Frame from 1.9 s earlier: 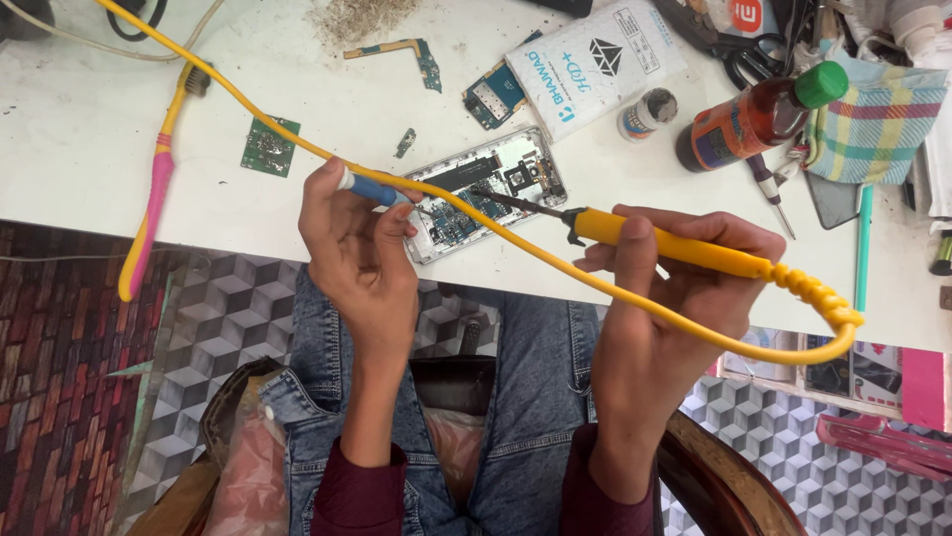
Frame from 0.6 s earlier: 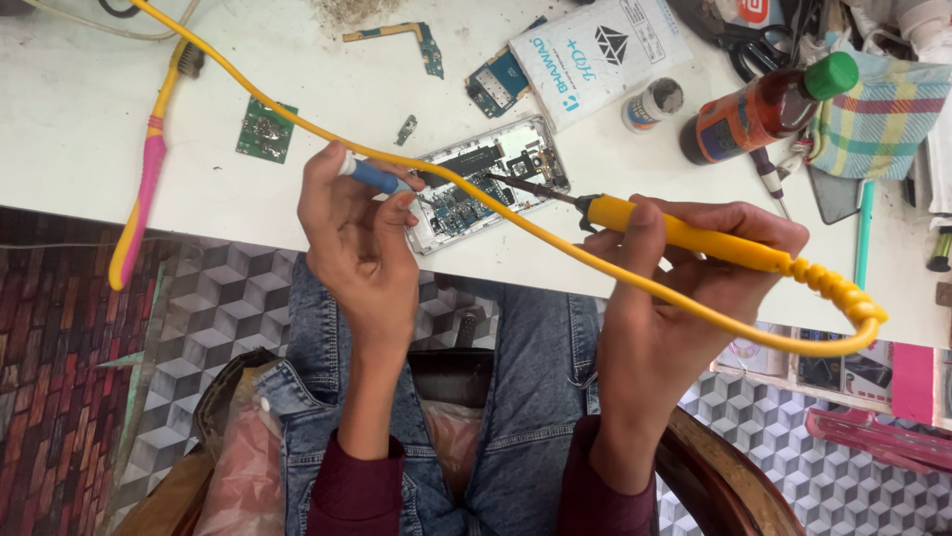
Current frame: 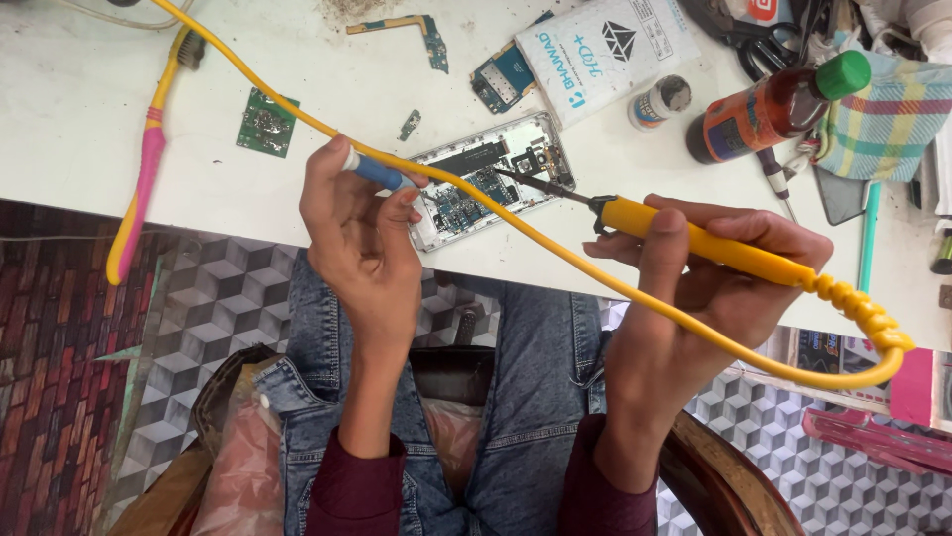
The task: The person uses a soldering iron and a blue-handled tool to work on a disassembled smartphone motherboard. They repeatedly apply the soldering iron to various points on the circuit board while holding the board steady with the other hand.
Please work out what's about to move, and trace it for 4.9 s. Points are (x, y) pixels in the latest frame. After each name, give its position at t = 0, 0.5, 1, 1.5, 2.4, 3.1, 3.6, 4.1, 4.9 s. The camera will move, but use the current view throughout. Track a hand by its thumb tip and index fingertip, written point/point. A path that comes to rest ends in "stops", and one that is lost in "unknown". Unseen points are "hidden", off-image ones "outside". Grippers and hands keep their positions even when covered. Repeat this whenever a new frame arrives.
yellow soldering iron: (687, 238) (678, 237) (681, 240) (673, 240) (675, 231) (679, 235) (681, 230) (669, 230) (668, 231)
right hand: (667, 209)/(731, 221) (664, 208)/(721, 220) (665, 210)/(721, 227) (657, 210)/(717, 222) (654, 208)/(712, 225) (662, 204)/(712, 235) (663, 208)/(720, 224) (641, 208)/(709, 221) (643, 213)/(707, 224)

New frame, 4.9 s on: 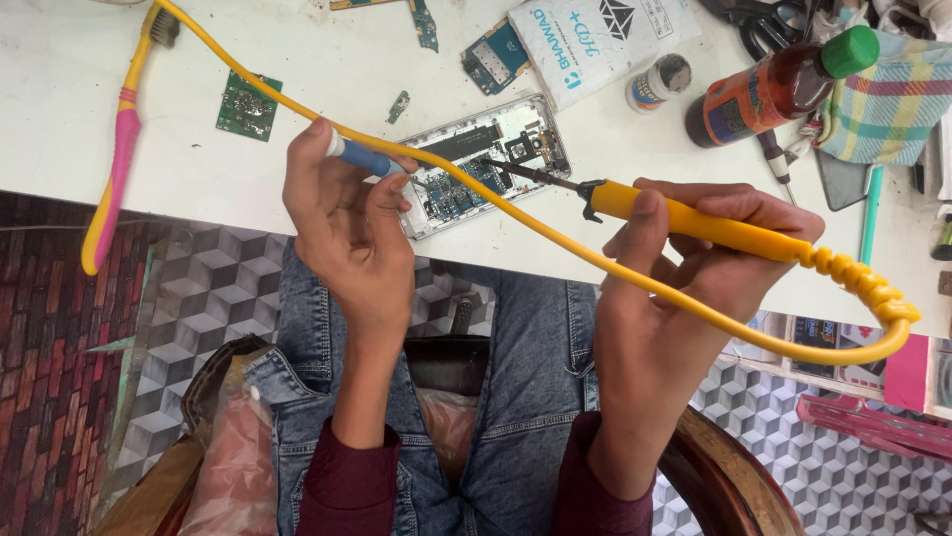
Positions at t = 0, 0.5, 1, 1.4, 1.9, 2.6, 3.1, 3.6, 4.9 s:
yellow soldering iron: (674, 217) (676, 215) (679, 217) (681, 215) (683, 215) (682, 215) (686, 215) (686, 213) (692, 207)
right hand: (647, 198)/(715, 209) (649, 187)/(713, 212) (652, 191)/(715, 212) (658, 190)/(727, 203) (660, 192)/(729, 201) (660, 187)/(728, 195) (660, 188)/(728, 193) (659, 191)/(733, 195) (669, 186)/(722, 204)

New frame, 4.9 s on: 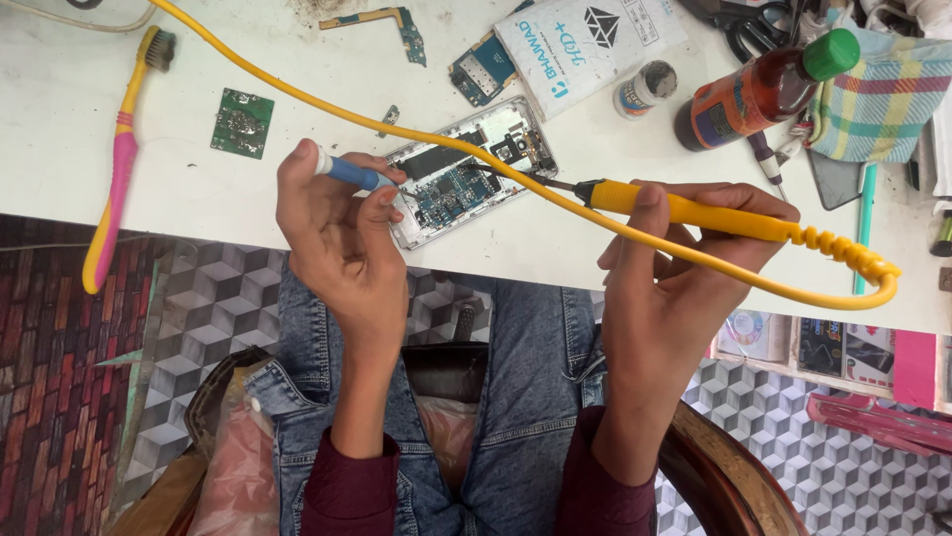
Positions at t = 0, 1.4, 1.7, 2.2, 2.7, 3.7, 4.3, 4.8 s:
yellow soldering iron: (669, 208) (664, 210) (666, 212) (672, 211) (677, 209) (815, 213) (769, 194) (803, 207)
left hand: (373, 186)/(308, 153) (372, 186)/(311, 154) (373, 187)/(312, 152) (382, 188)/(317, 150) (385, 188)/(322, 143) (389, 191)/(329, 143) stops
right hand: (645, 189)/(698, 204) (640, 191)/(700, 200) (643, 192)/(702, 204) (643, 196)/(707, 198) (644, 199)/(707, 198) (819, 210)/(858, 228) (770, 175)/(799, 187) (804, 200)/(835, 215)

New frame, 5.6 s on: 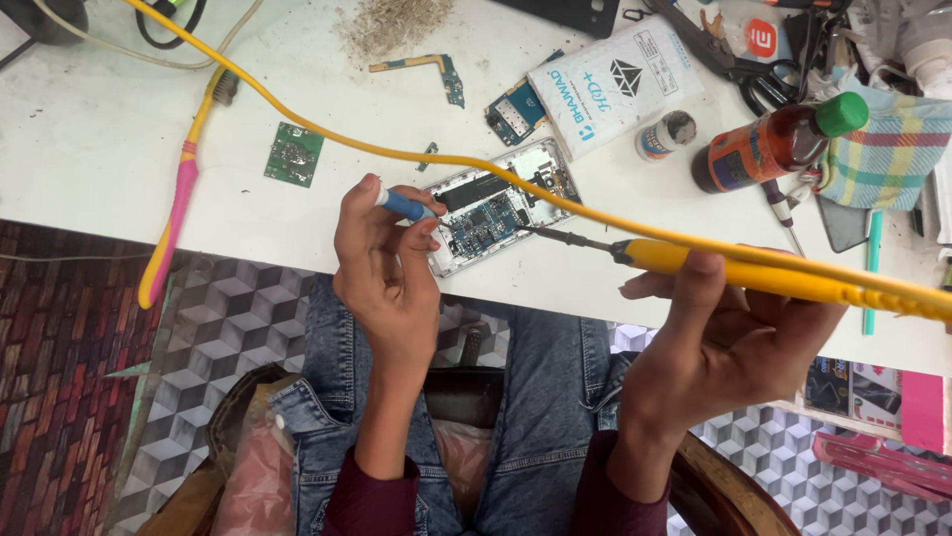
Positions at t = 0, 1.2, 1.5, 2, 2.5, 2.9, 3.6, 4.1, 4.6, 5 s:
yellow soldering iron: (714, 268) (709, 267) (704, 266) (700, 262) (694, 264) (693, 263) (698, 264) (694, 262) (690, 261) (705, 271)
right hand: (720, 249)/(776, 248) (715, 253)/(760, 249) (705, 249)/(726, 244) (677, 239)/(691, 255) (684, 241)/(703, 252) (682, 240)/(704, 259) (690, 249)/(715, 254) (687, 243)/(708, 248) (681, 241)/(706, 247) (695, 240)/(709, 257)

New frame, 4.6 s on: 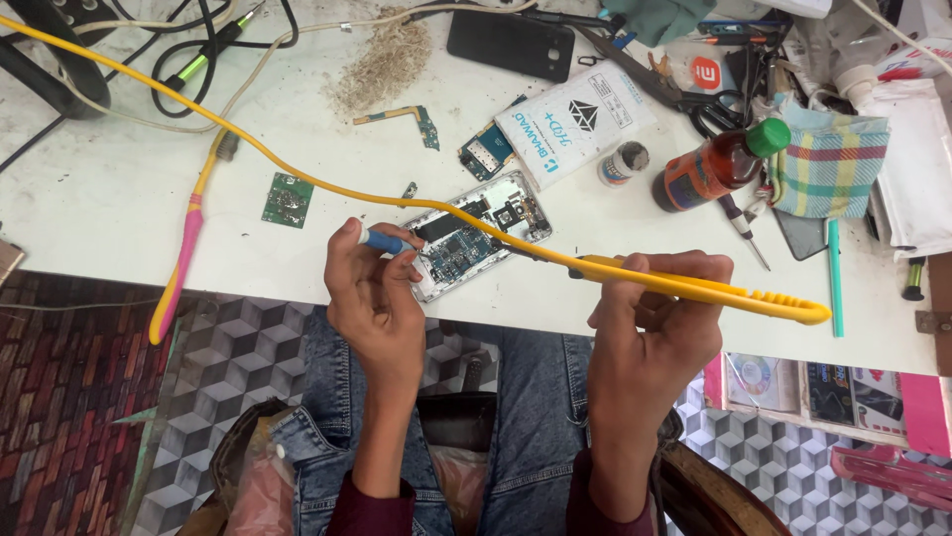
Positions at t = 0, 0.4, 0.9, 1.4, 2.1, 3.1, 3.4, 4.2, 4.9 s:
yellow soldering iron: (637, 275) (649, 283) (642, 278) (641, 275) (639, 275) (656, 282) (723, 270) (732, 247) (697, 268)
left hand: (400, 252)/(354, 217) (402, 251)/(356, 215) (398, 250)/(355, 214) (397, 252)/(353, 216) (394, 252)/(353, 217) (395, 251)/(347, 225) (393, 250)/(331, 230) (405, 259)/(363, 233) (399, 259)/(349, 237)
right hand: (627, 258)/(650, 262) (637, 256)/(651, 271) (623, 256)/(642, 267) (616, 253)/(633, 270) (617, 252)/(632, 270) (642, 259)/(651, 259) (727, 268)/(743, 263) (730, 235)/(740, 238) (716, 257)/(725, 257)

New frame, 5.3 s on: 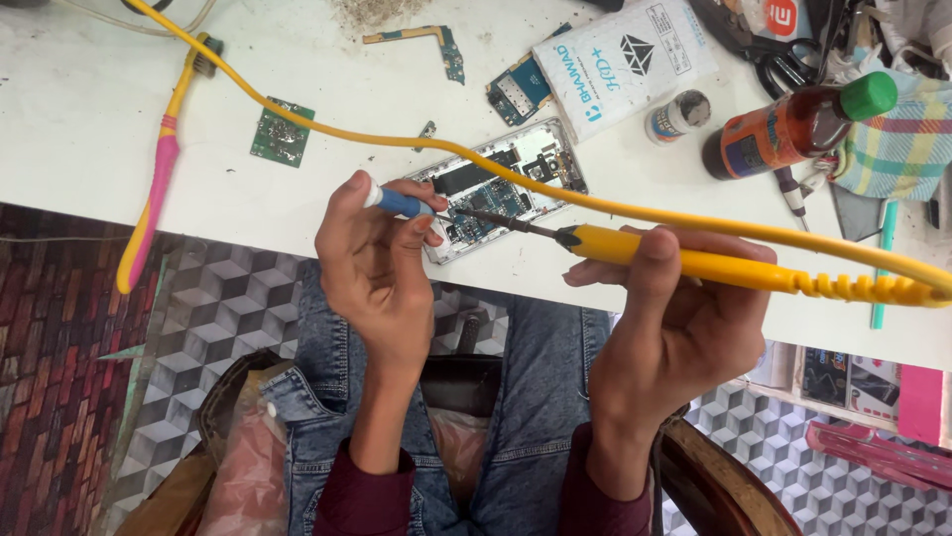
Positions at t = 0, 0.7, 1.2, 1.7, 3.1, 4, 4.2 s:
yellow soldering iron: (662, 258) (645, 260) (619, 277) (618, 274) (618, 280) (624, 274) (615, 279)
right hand: (668, 229)/(676, 234) (651, 245)/(678, 231) (605, 248)/(624, 265) (599, 251)/(623, 255) (588, 246)/(618, 264) (597, 240)/(625, 259) (587, 249)/(618, 259)

